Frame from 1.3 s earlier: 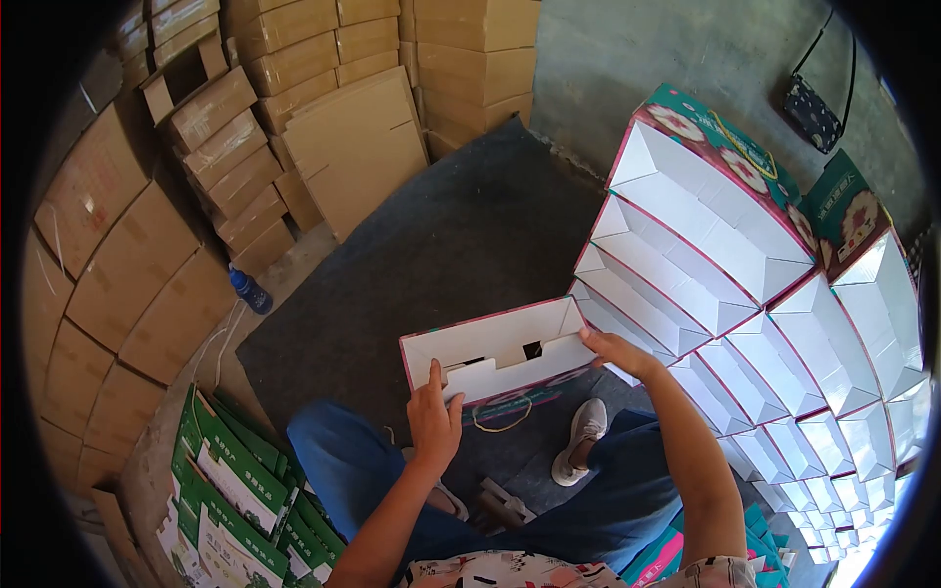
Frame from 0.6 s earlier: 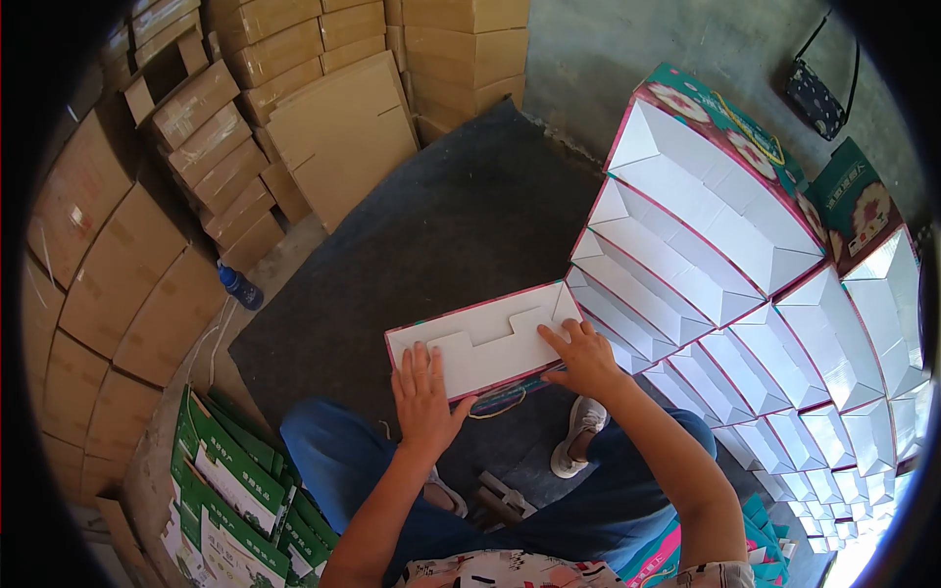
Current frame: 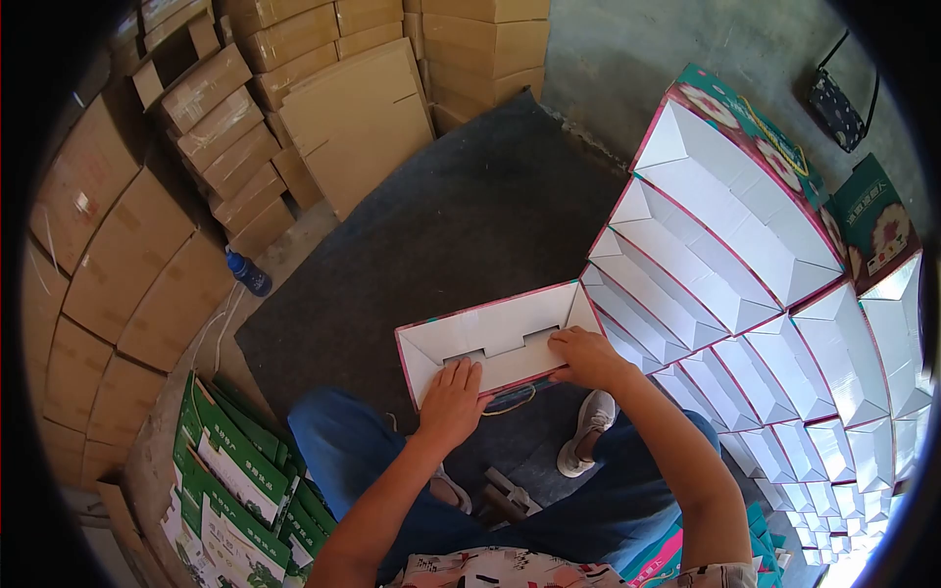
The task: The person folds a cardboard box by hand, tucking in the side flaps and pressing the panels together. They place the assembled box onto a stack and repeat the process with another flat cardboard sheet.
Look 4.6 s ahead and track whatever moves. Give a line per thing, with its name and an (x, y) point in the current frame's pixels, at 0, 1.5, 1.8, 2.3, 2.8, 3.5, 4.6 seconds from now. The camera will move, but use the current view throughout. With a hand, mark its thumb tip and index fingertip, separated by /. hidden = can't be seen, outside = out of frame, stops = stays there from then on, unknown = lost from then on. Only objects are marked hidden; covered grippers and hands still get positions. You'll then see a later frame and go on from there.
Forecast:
teal and pink cardboard gift box: (500, 347) (485, 347) (506, 385) stops
left hand: (489, 399)/(478, 365) (361, 361)/(374, 350) (402, 361)/(415, 365) (438, 373)/(411, 366) (438, 368)/(410, 324) (446, 368)/(442, 358) (454, 383)/(452, 346)
right hand: (556, 378)/(556, 346) (590, 345)/(576, 336) (598, 348)/(587, 356) (568, 375)/(591, 371) (588, 349)/(602, 338) (555, 395)/(557, 344) (544, 386)/(551, 343)

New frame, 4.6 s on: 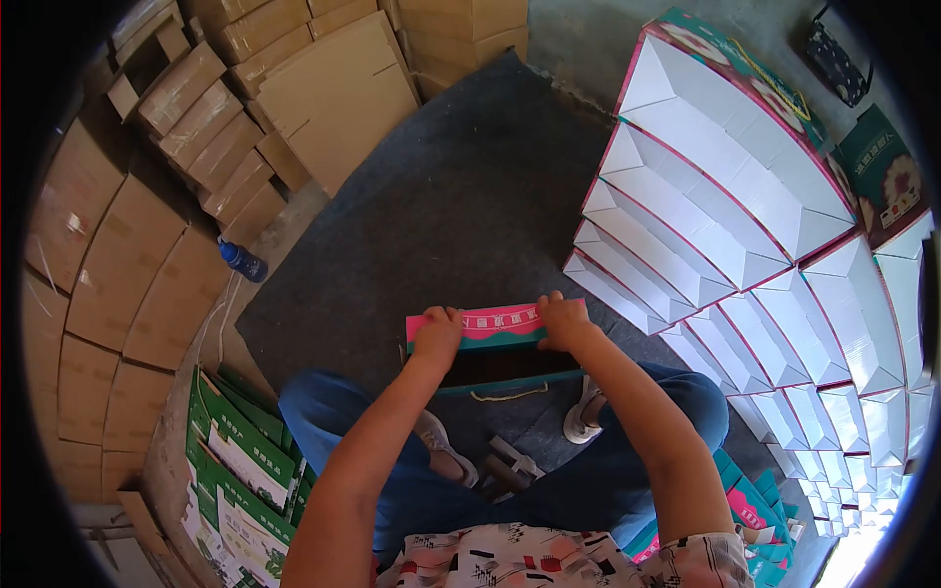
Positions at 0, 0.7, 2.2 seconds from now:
left hand: (449, 351)/(444, 312) (448, 372)/(407, 312) (439, 362)/(402, 316)
right hand: (541, 349)/(547, 303) (543, 349)/(547, 307) (565, 358)/(567, 355)

